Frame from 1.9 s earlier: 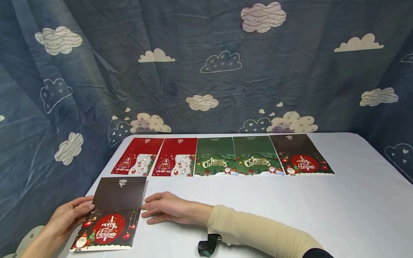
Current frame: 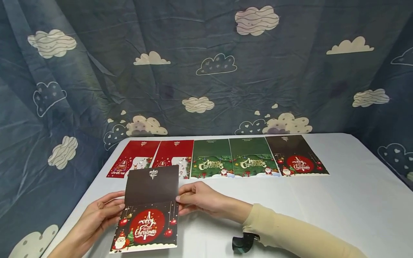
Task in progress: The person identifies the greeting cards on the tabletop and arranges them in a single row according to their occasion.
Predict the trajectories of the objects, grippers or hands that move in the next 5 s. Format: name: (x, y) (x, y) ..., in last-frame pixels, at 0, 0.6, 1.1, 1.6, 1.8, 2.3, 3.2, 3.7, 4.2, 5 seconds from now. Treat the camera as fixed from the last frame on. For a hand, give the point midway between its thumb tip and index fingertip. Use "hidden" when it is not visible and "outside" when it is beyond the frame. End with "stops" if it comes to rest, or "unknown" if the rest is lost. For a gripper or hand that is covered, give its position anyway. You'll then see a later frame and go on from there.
dark brown Christmas card: (149, 206) (171, 201) (189, 195) (208, 193) (215, 193) (232, 187) (262, 174) (274, 166) (283, 162) (301, 158)
left hand: (133, 197) (154, 195) (171, 192) (187, 190) (194, 190) (210, 186) (237, 173) (250, 164) (260, 159) (276, 155)
right hand: (183, 200) (202, 193) (219, 188) (235, 187) (243, 185) (259, 178) (290, 169) (304, 161) (313, 157) (328, 153)

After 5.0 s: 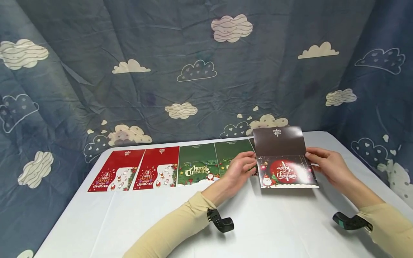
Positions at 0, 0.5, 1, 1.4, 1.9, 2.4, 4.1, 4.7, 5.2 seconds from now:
dark brown Christmas card: (282, 157) (289, 157) (296, 157) (306, 155) (312, 149) (311, 148) (316, 149) stops
left hand: (259, 156) (268, 158) (274, 152) (279, 148) (286, 142) (286, 142) (286, 140) (285, 143) (290, 142)
right hand: (306, 150) (315, 150) (324, 149) (332, 147) (340, 142) (340, 139) (342, 135) (349, 136) (349, 140)

